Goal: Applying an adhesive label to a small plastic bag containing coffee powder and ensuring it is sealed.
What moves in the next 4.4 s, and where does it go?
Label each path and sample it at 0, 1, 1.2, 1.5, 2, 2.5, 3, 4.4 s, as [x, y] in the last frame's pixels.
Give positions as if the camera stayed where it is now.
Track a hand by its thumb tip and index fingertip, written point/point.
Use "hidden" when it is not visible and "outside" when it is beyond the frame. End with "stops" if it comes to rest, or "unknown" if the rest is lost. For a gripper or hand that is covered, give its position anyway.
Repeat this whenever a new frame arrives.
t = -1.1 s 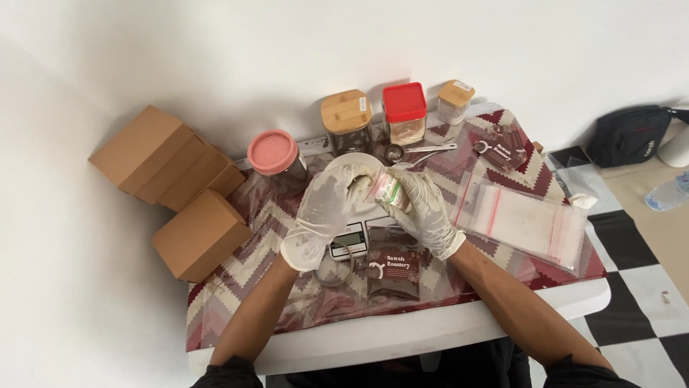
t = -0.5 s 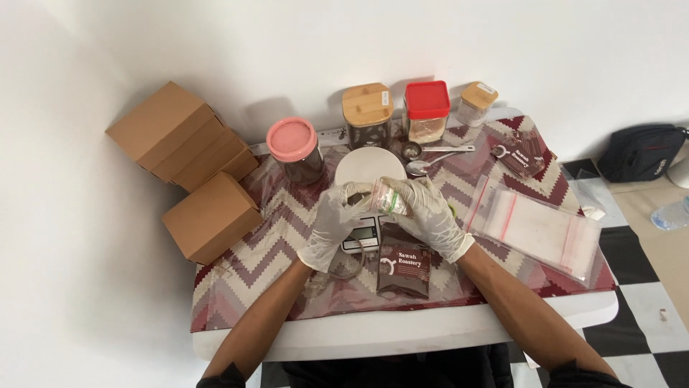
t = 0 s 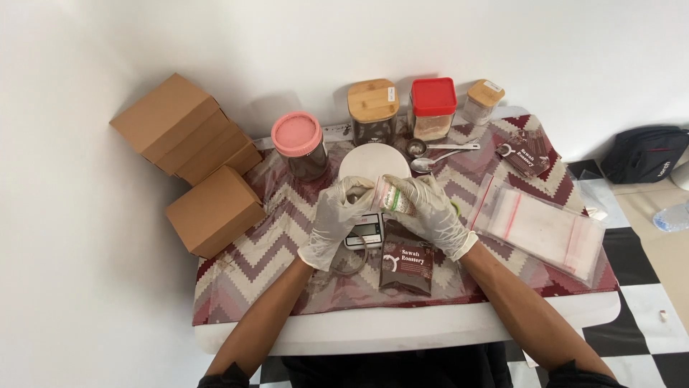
pack of small zip bags with green label: [395, 198] [400, 193] [431, 166] [448, 169] [460, 174] stops
small clear plastic zip bag: hidden [369, 191] [372, 179] [364, 183] [380, 200] stops
left hand: [375, 191]/[375, 188] [365, 182]/[364, 175] [361, 181]/[353, 168] [358, 180]/[348, 168] [379, 199]/[371, 189] [379, 196]/[369, 184] [384, 199]/[374, 186] [377, 196]/[373, 180]
right hand: [385, 212]/[388, 179] [394, 204]/[397, 168] [424, 180]/[430, 147] [438, 181]/[443, 146] [378, 209]/[389, 197] [382, 202]/[389, 193] [378, 206]/[384, 196] [388, 200]/[389, 197]

